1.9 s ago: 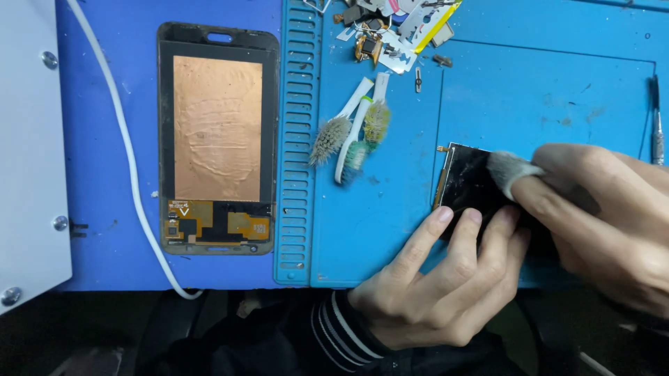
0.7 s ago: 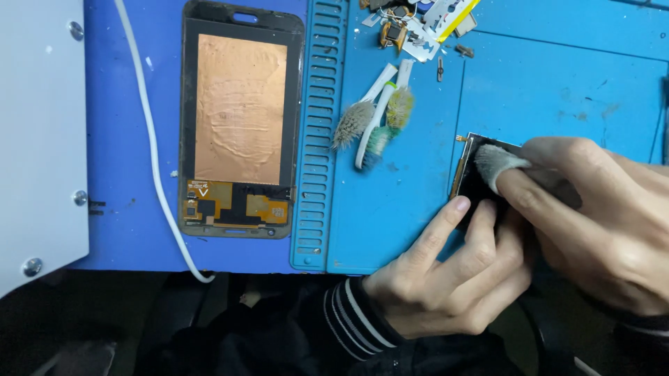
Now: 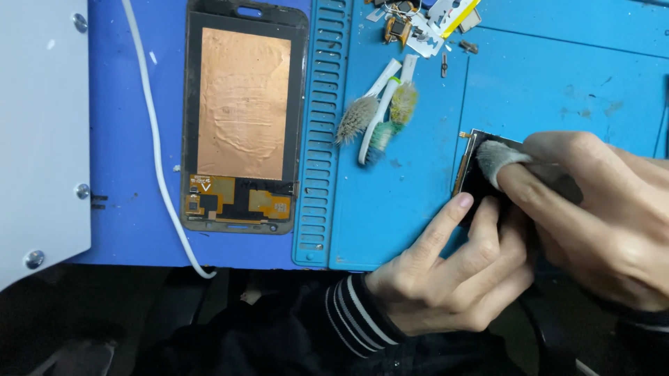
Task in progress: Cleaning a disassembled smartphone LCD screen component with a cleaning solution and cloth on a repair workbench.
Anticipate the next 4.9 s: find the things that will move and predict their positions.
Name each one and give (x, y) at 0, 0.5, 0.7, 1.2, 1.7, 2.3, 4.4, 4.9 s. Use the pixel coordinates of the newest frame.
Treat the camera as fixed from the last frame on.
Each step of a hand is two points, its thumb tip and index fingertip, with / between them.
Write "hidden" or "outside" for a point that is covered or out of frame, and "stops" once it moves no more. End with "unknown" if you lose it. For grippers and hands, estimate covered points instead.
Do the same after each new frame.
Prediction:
grey cleaning cloth: (503, 159) (505, 163) (500, 161) (501, 161) (504, 160) (519, 169) (541, 130) (529, 126)
right hand: (547, 210)/(507, 173) (552, 206)/(506, 172) (542, 211)/(504, 174) (539, 208)/(505, 173) (535, 208)/(506, 174) (539, 213)/(511, 176) (578, 163)/(560, 128) (562, 170)/(549, 120)

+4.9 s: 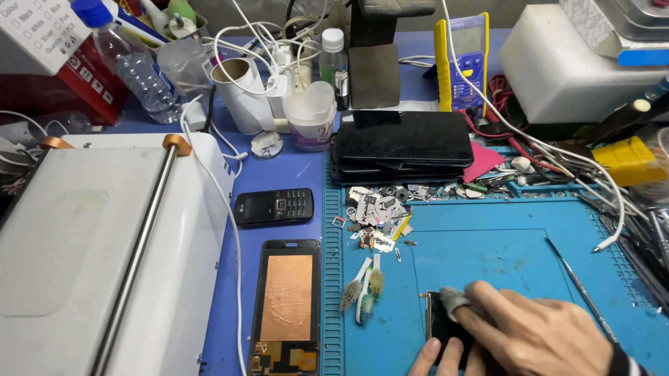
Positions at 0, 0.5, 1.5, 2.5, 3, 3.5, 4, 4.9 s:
grey cleaning cloth: (455, 301) (439, 309) (473, 320) (484, 319) (452, 312) (457, 309) (451, 313) (445, 315)
right hand: (489, 327)/(462, 296) (468, 340)/(447, 308) (518, 353)/(470, 317) (486, 348)/(481, 326) (473, 323)/(447, 313) (468, 317)/(454, 310) (467, 316)/(454, 315) (461, 324)/(442, 313)

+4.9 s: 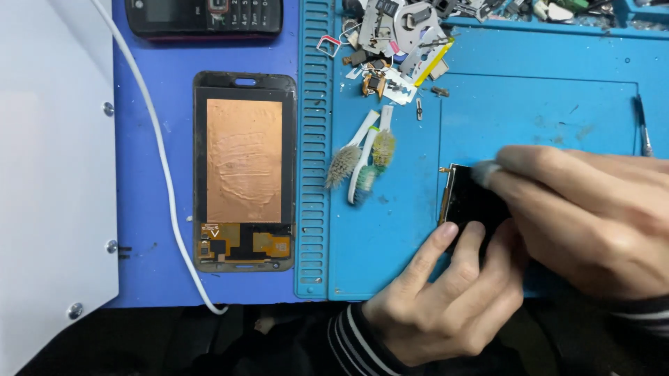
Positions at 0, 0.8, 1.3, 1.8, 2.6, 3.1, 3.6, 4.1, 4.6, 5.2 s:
grey cleaning cloth: (485, 173) (492, 164) (491, 157) (481, 184) (483, 187) (490, 192) (487, 193) (495, 198) (498, 197) (480, 181)
right hand: (508, 187)/(483, 170) (532, 194)/(509, 161) (526, 197)/(501, 166) (518, 222)/(490, 186) (520, 228)/(496, 186) (527, 237)/(503, 193) (527, 220)/(501, 195) (533, 225)/(499, 195) (535, 225)/(501, 201) (517, 221)/(481, 192)

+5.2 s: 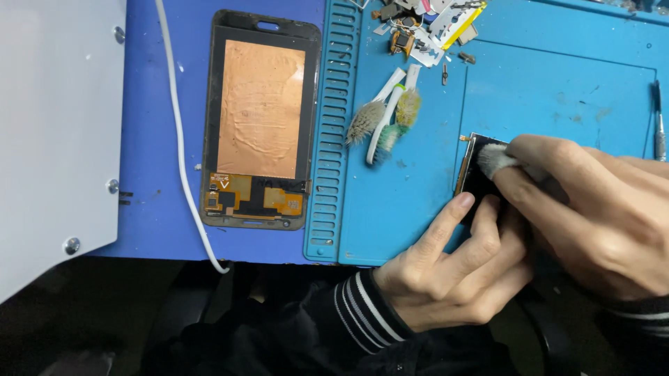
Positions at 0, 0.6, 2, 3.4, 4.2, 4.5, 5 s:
grey cleaning cloth: (499, 160) (510, 173) (498, 172) (493, 172) (496, 148) (496, 169) (501, 154)
left hand: (522, 250)/(524, 231) (522, 249)/(517, 236) (523, 250)/(520, 238) (533, 271)/(531, 267) (532, 266)/(531, 259) stops
right hand: (533, 202)/(499, 171) (538, 211)/(512, 181) (527, 217)/(494, 179) (533, 201)/(501, 176) (531, 158)/(504, 147) (530, 173)/(499, 161) (533, 165)/(497, 148)

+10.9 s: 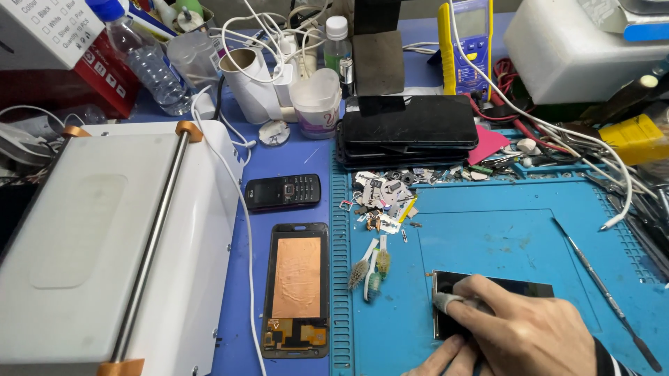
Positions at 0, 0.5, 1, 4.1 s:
grey cleaning cloth: (447, 302) (453, 315) (451, 320) (444, 308)
right hand: (481, 330)/(454, 308) (482, 337)/(453, 318) (480, 337)/(446, 322) (475, 347)/(450, 320)

